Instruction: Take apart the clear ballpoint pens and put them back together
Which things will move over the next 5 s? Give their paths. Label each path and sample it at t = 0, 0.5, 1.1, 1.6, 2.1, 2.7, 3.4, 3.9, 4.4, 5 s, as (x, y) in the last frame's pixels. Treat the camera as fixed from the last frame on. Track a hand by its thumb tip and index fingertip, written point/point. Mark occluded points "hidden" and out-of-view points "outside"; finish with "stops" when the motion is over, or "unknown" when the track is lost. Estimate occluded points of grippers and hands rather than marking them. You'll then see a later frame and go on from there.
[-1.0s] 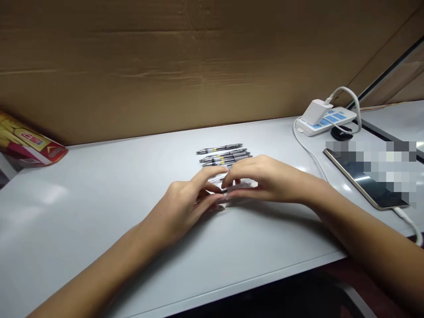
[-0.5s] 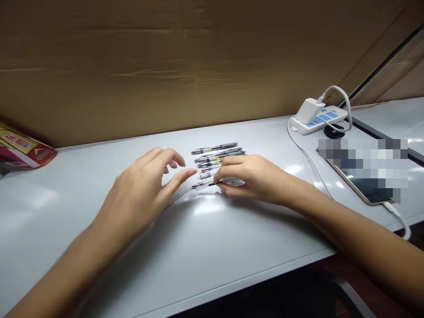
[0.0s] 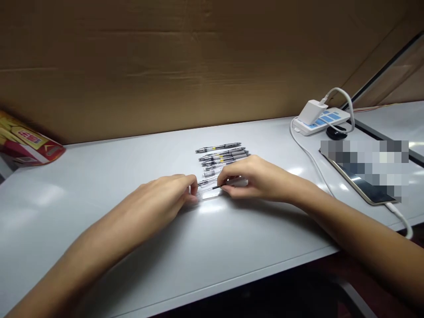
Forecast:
clear ballpoint pen: (219, 186) (213, 190) (217, 185) (218, 176) (217, 175) (216, 171) (212, 136) (204, 144) (208, 141) (208, 141)
clear ballpoint pen: (207, 182) (207, 182) (207, 182) (207, 182) (207, 182) (207, 182) (207, 182) (220, 189) (227, 185) (227, 193)
right hand: (228, 189)/(222, 193) (220, 195)/(213, 195) (218, 190)/(217, 188) (228, 174)/(224, 175) (230, 171)/(229, 175) (225, 169)/(232, 182) (237, 141)/(231, 144) (222, 137)/(219, 137) (237, 185)/(237, 184) (240, 190)/(231, 194)

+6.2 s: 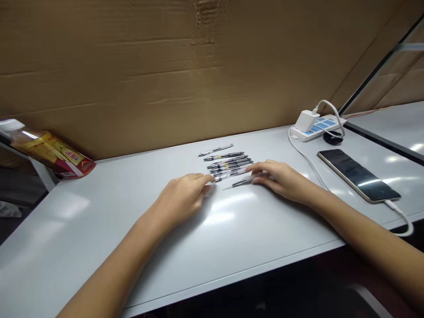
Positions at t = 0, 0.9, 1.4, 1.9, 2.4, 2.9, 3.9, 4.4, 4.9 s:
clear ballpoint pen: (232, 185) (217, 193) (217, 194) (213, 183) (219, 192) (226, 203) stops
pen ink refill: (238, 184) (229, 191) (232, 193) (230, 196) (230, 196) (230, 196) (230, 190) (230, 187) (233, 187)
white pen grip section: (258, 178) (260, 180) (257, 182) (260, 176) (267, 182) (266, 180) (258, 181) stops
left hand: (206, 186)/(213, 188) (217, 198)/(213, 202) (216, 197)/(214, 204) (215, 186)/(217, 184) (233, 213)/(233, 213) (204, 171)/(209, 173) unknown
right hand: (254, 179)/(246, 175) (261, 179)/(253, 178) (247, 187)/(246, 189) (251, 184)/(246, 179) (258, 186)/(258, 182) (272, 159)/(268, 155) (251, 184)/(248, 186) (251, 182)/(247, 183) (250, 186)/(246, 186)

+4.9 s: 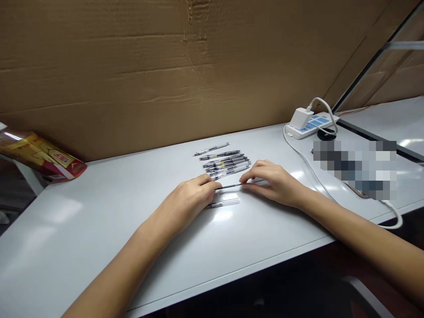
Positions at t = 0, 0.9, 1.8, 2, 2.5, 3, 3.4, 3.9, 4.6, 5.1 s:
clear ballpoint pen: (223, 203) (223, 203) (223, 203) (223, 203) (223, 203) (223, 203) (223, 203) (230, 194) (225, 191) (224, 192)
pen ink refill: (229, 186) (231, 184) (236, 184) (236, 184) (236, 184) (237, 183) (233, 187) (239, 186) (247, 186) (244, 187)
white pen grip section: (254, 181) (255, 180) (256, 180) (256, 180) (256, 182) (256, 182) (256, 184) (260, 183) (265, 183) (260, 183)
left hand: (210, 193)/(222, 192) (200, 197)/(234, 184) (204, 197)/(236, 185) (205, 196)/(235, 184) (206, 197)/(237, 185) (207, 198)/(237, 186) (216, 196)/(238, 174) (228, 196)/(243, 170) (216, 196)/(209, 206) (210, 195)/(209, 205)
right hand: (245, 185)/(241, 185) (248, 185)/(246, 186) (246, 186)/(243, 184) (246, 185)/(243, 183) (245, 188)/(243, 185) (245, 188)/(242, 185) (244, 190)/(240, 187) (239, 198)/(239, 201) (256, 187)/(254, 189) (253, 189)/(249, 190)

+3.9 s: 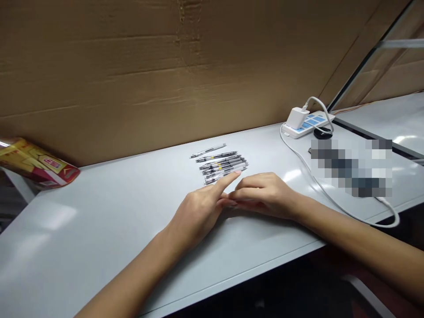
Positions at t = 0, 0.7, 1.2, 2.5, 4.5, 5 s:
clear ballpoint pen: (208, 151) (208, 151) (208, 151) (208, 151) (217, 152) (217, 155)
clear ballpoint pen: (227, 200) (222, 196) (221, 195) (228, 187) (230, 173) (230, 173)
pen ink refill: (236, 190) (245, 189) (242, 190) hidden hidden hidden
left hand: (225, 200)/(240, 174) (213, 201)/(206, 211) (207, 199)/(206, 209) (212, 196)/(219, 193) (216, 147)/(217, 146) (220, 148)/(223, 153)
right hand: (237, 202)/(236, 205) (254, 189)/(251, 191) (250, 192)/(246, 193) (241, 187)/(244, 190) unknown

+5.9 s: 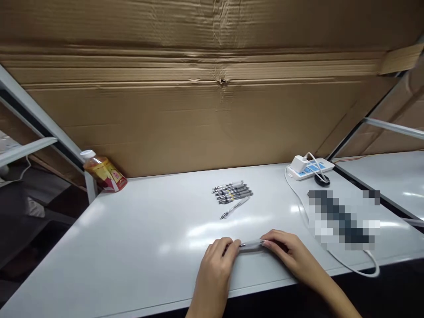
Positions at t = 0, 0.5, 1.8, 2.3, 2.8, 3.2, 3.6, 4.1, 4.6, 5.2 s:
clear ballpoint pen: (246, 245) (247, 247) (261, 251) (263, 250) (265, 252) (267, 253) (268, 244) (265, 250) (241, 241) (225, 235)
left hand: (235, 255)/(245, 243) (227, 246)/(233, 242) (254, 258)/(256, 251) (251, 259)/(256, 250) (251, 252)/(257, 257) (255, 250)/(260, 261) (255, 241)/(259, 249) (255, 249)/(261, 254) (232, 241)/(233, 251) (279, 256)/(273, 230)
right hand: (263, 241)/(259, 248) (271, 247)/(265, 252) (283, 244)/(277, 245) (282, 242)/(273, 246) (284, 246)/(273, 246) (292, 251)/(279, 248) (288, 244)/(275, 232) (285, 243)/(276, 244) (294, 234)/(288, 234) (280, 227)/(273, 230)

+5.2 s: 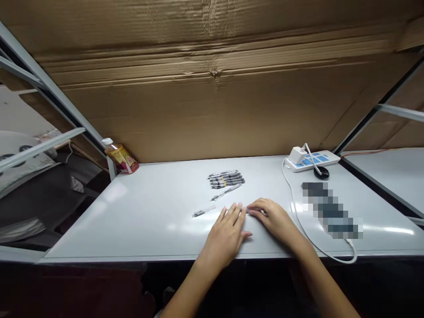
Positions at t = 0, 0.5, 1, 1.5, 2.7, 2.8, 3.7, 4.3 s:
clear ballpoint pen: (204, 211) (204, 211) (204, 211) hidden (208, 219) stops
pen ink refill: (244, 212) (241, 209) (240, 210) (252, 210) (252, 210) (252, 210) (255, 216) (255, 219)
white pen grip section: (271, 211) (272, 207) (253, 211) (263, 208) (273, 214) (271, 211) (266, 207) (266, 210)
left hand: (247, 231)/(247, 211) (244, 229)/(242, 210) (239, 227)/(242, 212) (214, 221)/(220, 204) (196, 226)/(201, 220) (196, 226)/(201, 219) (237, 232)/(247, 229) (236, 235)/(246, 232)
right hand: (253, 209)/(249, 212) (276, 206)/(267, 208) (249, 209)/(247, 212) (259, 213)/(256, 203) (269, 215)/(263, 212) (266, 211)/(261, 208) (266, 205)/(262, 210) (265, 208)/(261, 214)

